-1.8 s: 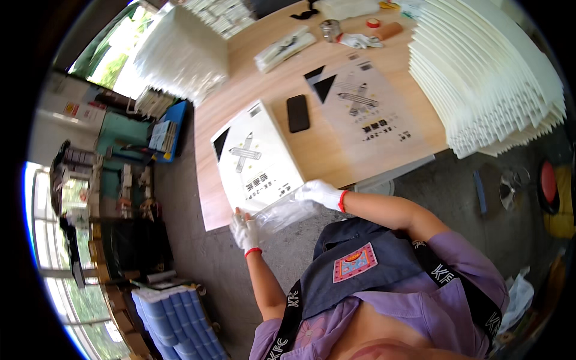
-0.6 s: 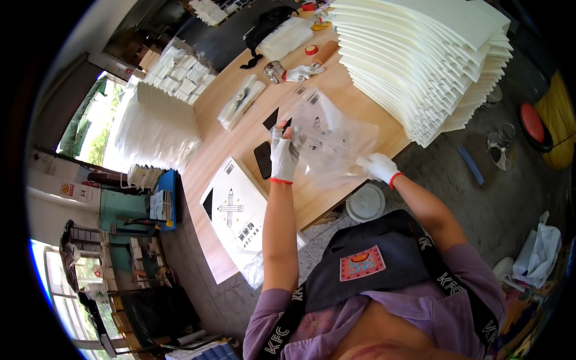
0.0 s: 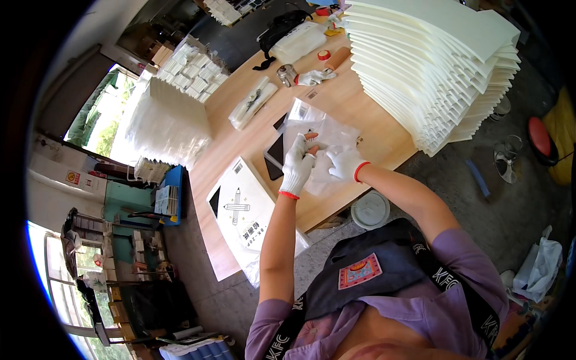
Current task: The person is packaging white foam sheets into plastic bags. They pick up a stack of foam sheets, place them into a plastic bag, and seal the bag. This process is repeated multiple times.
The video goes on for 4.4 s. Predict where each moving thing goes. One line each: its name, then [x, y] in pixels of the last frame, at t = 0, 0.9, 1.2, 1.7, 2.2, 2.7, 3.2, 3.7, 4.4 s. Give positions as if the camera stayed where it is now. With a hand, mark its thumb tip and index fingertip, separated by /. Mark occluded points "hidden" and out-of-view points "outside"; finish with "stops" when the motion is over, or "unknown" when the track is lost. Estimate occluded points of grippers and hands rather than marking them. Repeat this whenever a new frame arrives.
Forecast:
clear printed plastic bag: [317, 144] [337, 155] [344, 158] [318, 188] [302, 152] [296, 159] [297, 152] [314, 162] [246, 215]
bundle of white sheets: [428, 22] [428, 22] [436, 8] [396, 105] [367, 156] [356, 182] [333, 173] [334, 194] [246, 214]
left hand: [315, 148]/[316, 138] [335, 125]/[320, 91] [412, 54]/[419, 59] [334, 108]/[337, 107] [330, 174]/[308, 161] [351, 209]/[352, 198] [340, 180]/[340, 177] [312, 213]/[307, 217] [334, 259]/[330, 258]
right hand: [330, 163]/[329, 151] [483, 63]/[479, 51] [482, 48]/[477, 36] [465, 90]/[453, 72] [393, 178]/[396, 168] [362, 168]/[360, 172] [348, 185]/[351, 178] [376, 179]/[384, 178] [414, 228]/[419, 228]

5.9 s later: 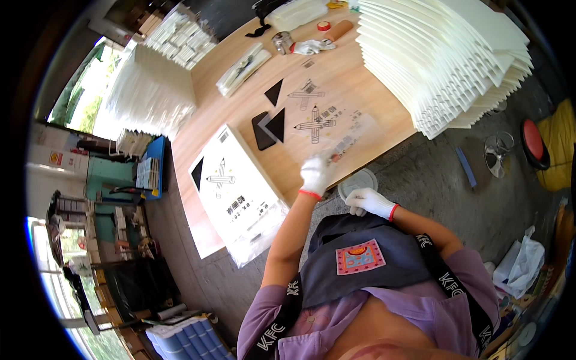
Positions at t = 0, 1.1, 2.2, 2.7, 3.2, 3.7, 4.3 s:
clear printed plastic bag: [326, 131] [327, 130] [365, 120] [363, 116] [322, 128] [319, 118] [293, 83]
bundle of white sheets: hidden [463, 11] [463, 11] [471, 36] [412, 49] [370, 129] [362, 149]
left hand: [336, 161]/[332, 156] [311, 119]/[312, 113] [373, 96]/[375, 94] [406, 27]/[409, 30] [375, 102]/[370, 58] [299, 101]/[304, 75] [333, 160]/[333, 141]
right hand: [349, 201]/[349, 205] [359, 142]/[365, 149] [490, 52]/[488, 44] [446, 82]/[450, 54] [416, 95]/[426, 62] [411, 153]/[417, 148] [376, 143]/[366, 143]

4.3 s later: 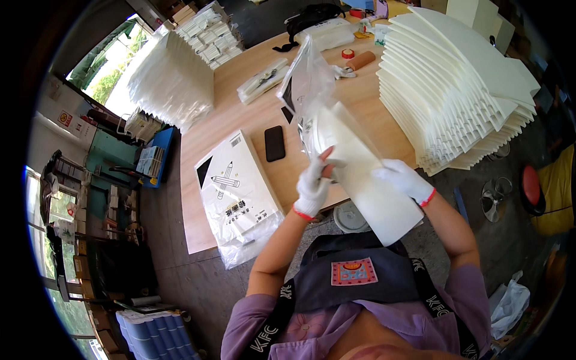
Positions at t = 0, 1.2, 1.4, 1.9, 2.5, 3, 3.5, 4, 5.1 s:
clear printed plastic bag: [313, 103] [327, 153] [332, 160] [339, 185] [331, 173] [233, 189] stops
clear printed plastic bag: [322, 112] [322, 112] [322, 112] [322, 112] [322, 112] [322, 112] [322, 112] [345, 129] [383, 136]
bundle of white sheets: [364, 175] [341, 179] [342, 188] [339, 186] [331, 170] [233, 186] stops
left hand: [337, 181]/[339, 164] [349, 199]/[351, 194] [327, 220]/[328, 216] [320, 250]/[314, 250] [307, 213]/[300, 209] [227, 235]/[215, 226] [331, 173]/[328, 165] [346, 165]/[348, 164] [378, 154]/[382, 150]
right hand: [378, 172]/[370, 171] [367, 199]/[371, 181] [383, 195]/[387, 190] [389, 236]/[393, 237] [371, 204]/[366, 201] [268, 210]/[269, 213] [341, 220]/[337, 223] [362, 175]/[357, 178] [404, 166]/[405, 160]

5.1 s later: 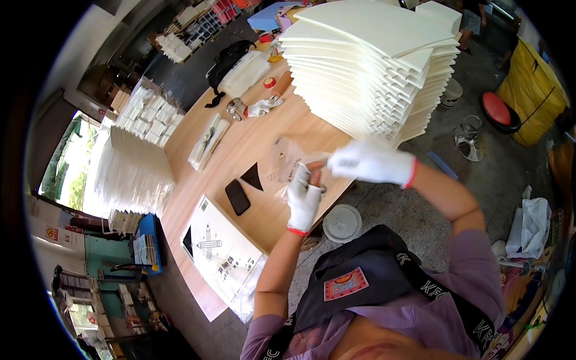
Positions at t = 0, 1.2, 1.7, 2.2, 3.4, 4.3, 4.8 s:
clear printed plastic bag: [288, 169] [285, 195] [276, 187] [261, 184] [306, 214] [229, 232] [222, 251]
bundle of white sheets: [369, 25] [318, 102] [311, 140] [315, 196] [309, 213] [228, 229] [221, 248]
left hand: [319, 171]/[322, 165] [269, 124]/[273, 108] [250, 165]/[254, 144] [314, 235]/[317, 225] [315, 274]/[313, 278] [241, 285]/[238, 280] [231, 296]/[223, 294]
right hand: [348, 169]/[348, 163] [364, 123]/[354, 97] [357, 168]/[363, 162] [337, 186]/[331, 191] [379, 240]/[382, 237] [291, 230]/[292, 234] [257, 252]/[262, 234]

